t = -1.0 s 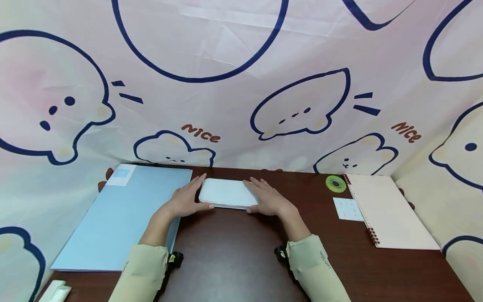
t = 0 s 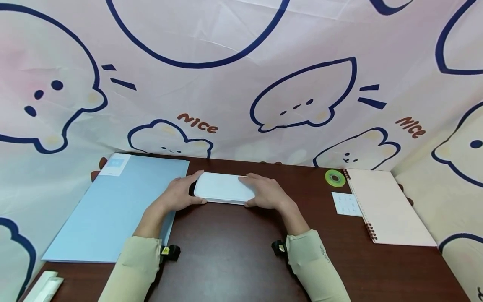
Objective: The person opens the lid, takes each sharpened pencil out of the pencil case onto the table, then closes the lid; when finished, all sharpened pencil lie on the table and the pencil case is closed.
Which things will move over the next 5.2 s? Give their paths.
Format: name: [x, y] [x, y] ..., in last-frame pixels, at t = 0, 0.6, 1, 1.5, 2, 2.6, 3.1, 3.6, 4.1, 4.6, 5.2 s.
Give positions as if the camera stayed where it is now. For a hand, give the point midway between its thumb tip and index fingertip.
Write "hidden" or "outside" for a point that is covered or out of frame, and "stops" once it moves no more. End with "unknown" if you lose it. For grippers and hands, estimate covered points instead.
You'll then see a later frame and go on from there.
right hand: [237, 190] [237, 191] [237, 193] [237, 188] [252, 165] [252, 166] [257, 170] [250, 169] [249, 171] [247, 175] [250, 175]

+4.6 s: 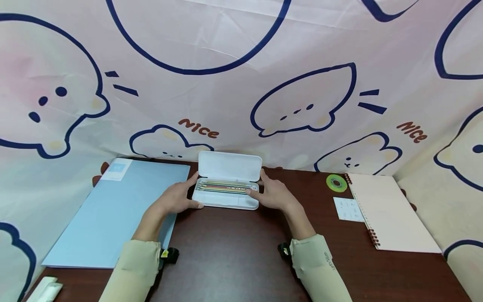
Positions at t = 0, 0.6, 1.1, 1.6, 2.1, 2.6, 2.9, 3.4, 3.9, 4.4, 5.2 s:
pink pencil: hidden hidden hidden [227, 189] [228, 191] [228, 190] [238, 184] [273, 178] [293, 183] [290, 186] [292, 190]
right hand: [247, 179] [250, 179] [248, 184] [245, 191] [244, 196] [246, 190] [255, 184] [286, 180] [308, 186] [306, 188] [307, 190]

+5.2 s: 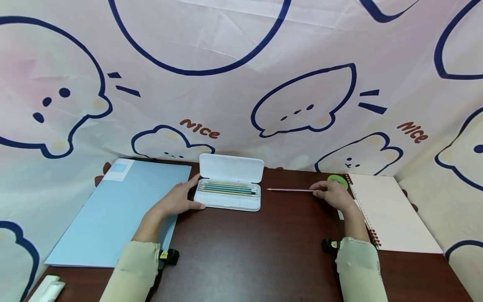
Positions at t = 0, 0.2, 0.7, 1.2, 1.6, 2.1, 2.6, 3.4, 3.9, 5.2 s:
yellow pencil: [228, 194] [228, 194] [228, 194] [228, 194] [228, 194] [228, 194] [228, 194] [228, 194] [226, 192] [263, 182]
right hand: [308, 191] [306, 191] [306, 189] [305, 188] [304, 183] [265, 188] [244, 193] [244, 194] [244, 195] [275, 184]

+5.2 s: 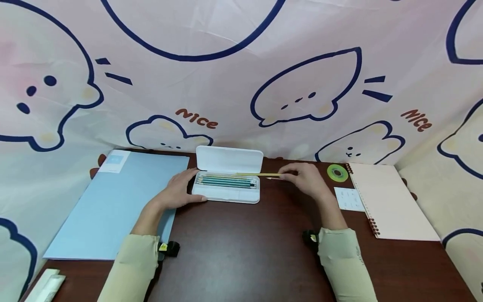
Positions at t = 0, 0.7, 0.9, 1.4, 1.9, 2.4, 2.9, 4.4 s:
yellow pencil: [263, 174] [297, 182] stops
right hand: [274, 176] [313, 185] [310, 186] [311, 185] [312, 184] [307, 186] [301, 179] [242, 188]

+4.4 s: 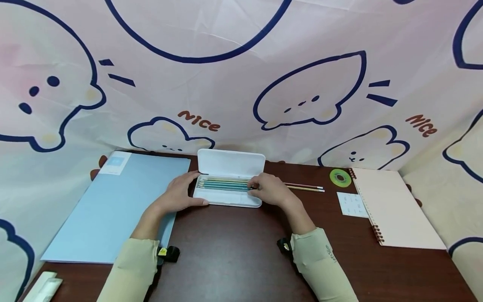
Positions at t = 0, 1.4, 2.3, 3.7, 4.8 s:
dark green pencil: [229, 188] [229, 187] [289, 181] [299, 190] [297, 187]
right hand: [243, 191] [250, 187] [306, 184] [318, 192] [314, 190]

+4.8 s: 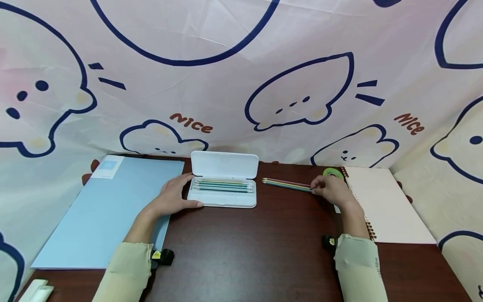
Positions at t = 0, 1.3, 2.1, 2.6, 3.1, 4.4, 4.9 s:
light blue pencil: [223, 190] [223, 190] [223, 190] [223, 190] [222, 192] [289, 181] [292, 190]
right hand: [307, 189] [305, 186] [255, 183] [236, 194] [239, 194] [304, 184] [309, 190]

